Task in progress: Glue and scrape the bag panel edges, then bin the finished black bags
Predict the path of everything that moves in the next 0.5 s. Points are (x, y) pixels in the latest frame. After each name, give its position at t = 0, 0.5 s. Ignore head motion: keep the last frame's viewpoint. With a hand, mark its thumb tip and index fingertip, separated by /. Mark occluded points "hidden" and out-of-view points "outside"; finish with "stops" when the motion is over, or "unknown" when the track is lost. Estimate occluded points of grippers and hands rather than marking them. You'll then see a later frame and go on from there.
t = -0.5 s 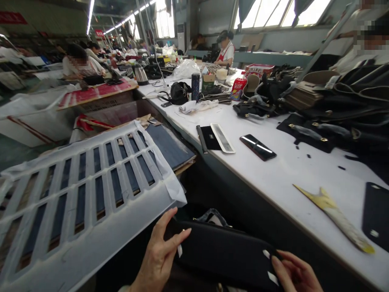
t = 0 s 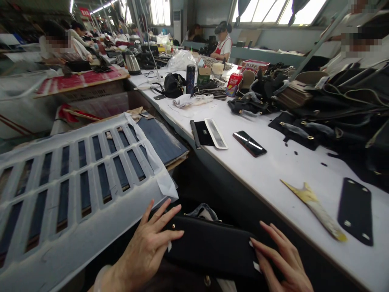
black bag with oval base panel: (213, 248) (205, 246)
left hand: (160, 236)/(183, 233) (195, 242)/(207, 220)
right hand: (259, 255)/(253, 242) (208, 243)/(206, 217)

